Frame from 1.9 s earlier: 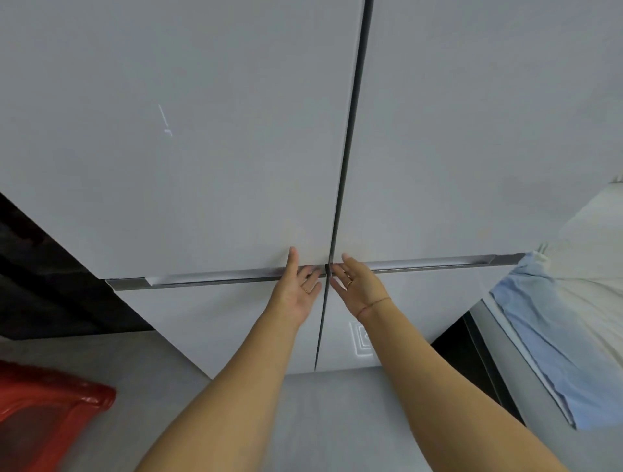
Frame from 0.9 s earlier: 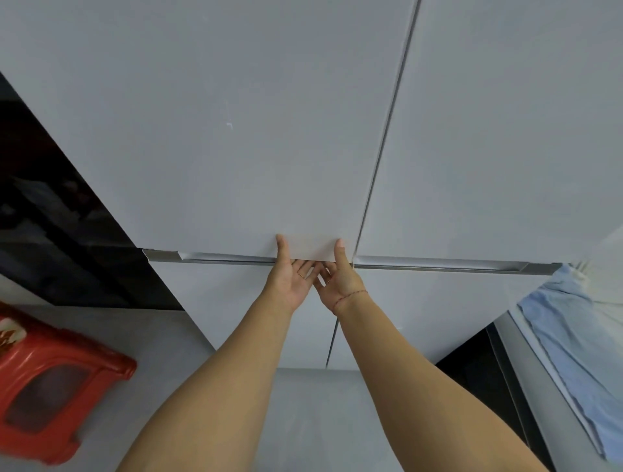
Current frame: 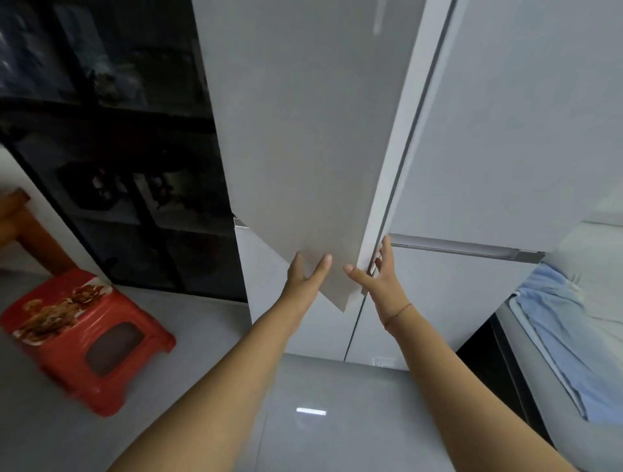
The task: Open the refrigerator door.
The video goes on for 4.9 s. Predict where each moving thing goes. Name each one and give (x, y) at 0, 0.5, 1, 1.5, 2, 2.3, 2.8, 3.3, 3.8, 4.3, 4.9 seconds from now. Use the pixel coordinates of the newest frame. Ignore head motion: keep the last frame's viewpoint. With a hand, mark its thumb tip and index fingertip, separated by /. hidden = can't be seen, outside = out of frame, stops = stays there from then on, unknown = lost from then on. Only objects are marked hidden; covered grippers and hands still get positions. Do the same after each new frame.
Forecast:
white upper left refrigerator door: (311, 131) (267, 132) (116, 106) (86, 134) (240, 176) stops
white upper right refrigerator door: (516, 122) (516, 122) (516, 122) (516, 122) (516, 122) (516, 122) (518, 119) (527, 125) (594, 157) outside outside
left hand: (329, 252)/(300, 248) (249, 268)/(215, 243) (185, 266)/(33, 236) (210, 255)/(140, 216) (394, 204)/(368, 194) (412, 187)/(388, 178) (414, 184)/(406, 184) (430, 207)/(413, 195) (504, 263)/(483, 264) outside outside
right hand: (341, 264)/(378, 232) (294, 316)/(322, 267) (175, 347)/(187, 287) (258, 262)/(274, 234) (420, 222)/(414, 229) (433, 222)/(425, 232) (423, 214)/(404, 220) (427, 236)/(412, 246) (509, 288)/(525, 280) outside outside

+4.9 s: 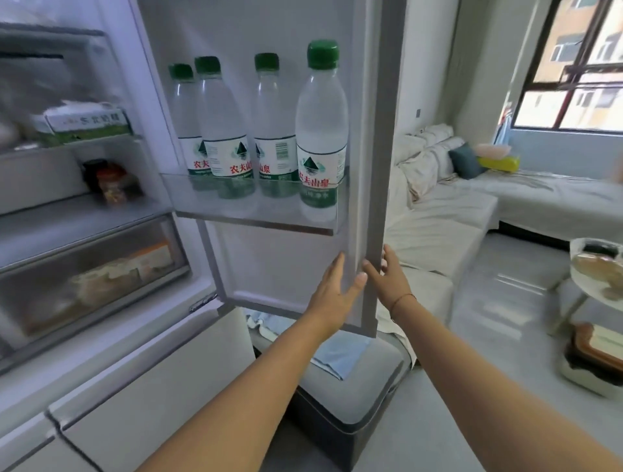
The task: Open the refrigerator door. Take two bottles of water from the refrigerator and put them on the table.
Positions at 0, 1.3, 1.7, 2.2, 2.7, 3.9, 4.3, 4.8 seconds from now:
white upper right refrigerator door: (287, 161) (293, 152) (294, 148) (294, 148) (294, 148) (294, 148) (294, 148) hidden
left hand: (365, 270)/(343, 248) (394, 245)/(360, 227) (377, 249)/(335, 233) (350, 250)/(295, 237) (121, 360)/(67, 348) unknown
right hand: (358, 260)/(371, 248) (370, 238)/(387, 222) (376, 222)/(387, 205) (342, 210)/(355, 189) (116, 337)/(134, 276) unknown

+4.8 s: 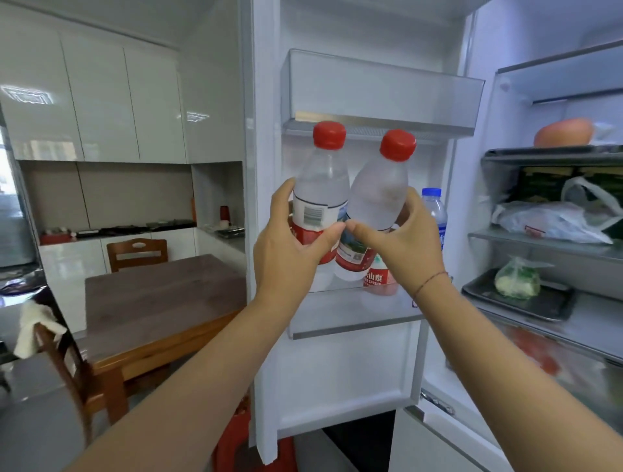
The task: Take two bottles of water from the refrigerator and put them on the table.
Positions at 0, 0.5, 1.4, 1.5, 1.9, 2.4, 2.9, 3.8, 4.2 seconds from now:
red-capped water bottle: (318, 206) (219, 254) (148, 285) (153, 284) (171, 278) (203, 272) (216, 271) (230, 274) (233, 273)
red-capped water bottle: (373, 207) (207, 279) (152, 276) (160, 273) (179, 264) (214, 259) (233, 256) (242, 264) (244, 266)
left hand: (344, 225)/(296, 179) (170, 273)/(137, 224) (114, 278)/(99, 258) (123, 275)/(109, 256) (152, 267)/(142, 254) (191, 259)/(186, 249) (212, 259)/(205, 254) (228, 263)/(223, 260) (230, 266)/(225, 260)
right hand: (347, 220)/(379, 187) (172, 283)/(214, 240) (133, 275)/(159, 260) (143, 272)/(165, 259) (168, 264)/(182, 254) (203, 257)/(218, 249) (223, 256)/(235, 249) (235, 262)/(245, 258) (235, 262)/(244, 264)

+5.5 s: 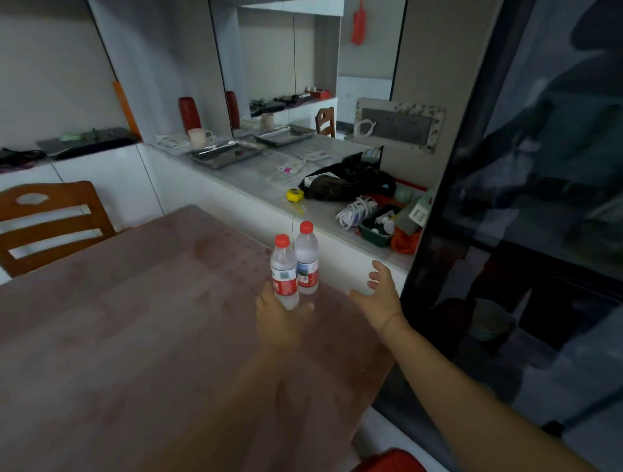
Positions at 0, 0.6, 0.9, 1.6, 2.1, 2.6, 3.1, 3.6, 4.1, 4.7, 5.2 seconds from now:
left hand: (315, 302)/(277, 285) outside/(379, 405) outside unknown
right hand: (346, 290)/(371, 262) outside/(549, 424) outside unknown

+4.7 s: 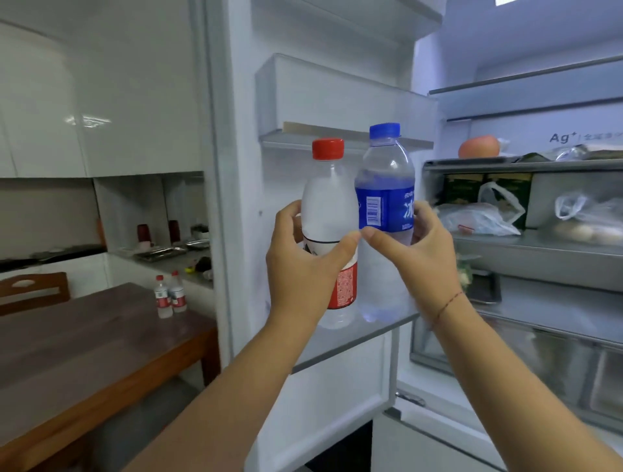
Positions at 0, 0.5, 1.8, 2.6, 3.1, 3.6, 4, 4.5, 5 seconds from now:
red-capped water bottle: (330, 234) (50, 327) (89, 315) (146, 296) (161, 298) (170, 297) stops
blue-capped water bottle: (386, 222) (140, 306) (127, 304) (176, 285) (182, 289) stops
left hand: (359, 233)/(315, 200) (67, 323)/(32, 277) (94, 308)/(85, 300) (151, 292)/(142, 287) (165, 291)/(156, 290) (173, 293)/(166, 289) (174, 297)/(168, 289) (167, 297)/(161, 295) (159, 302)/(150, 296)
right hand: (362, 230)/(383, 205) (97, 315)/(156, 274) (113, 306)/(133, 288) (166, 287)/(179, 277) (170, 290)/(185, 285) (174, 291)/(188, 289) (174, 292)/(187, 294) (176, 292)/(193, 283) (170, 297)/(192, 285)

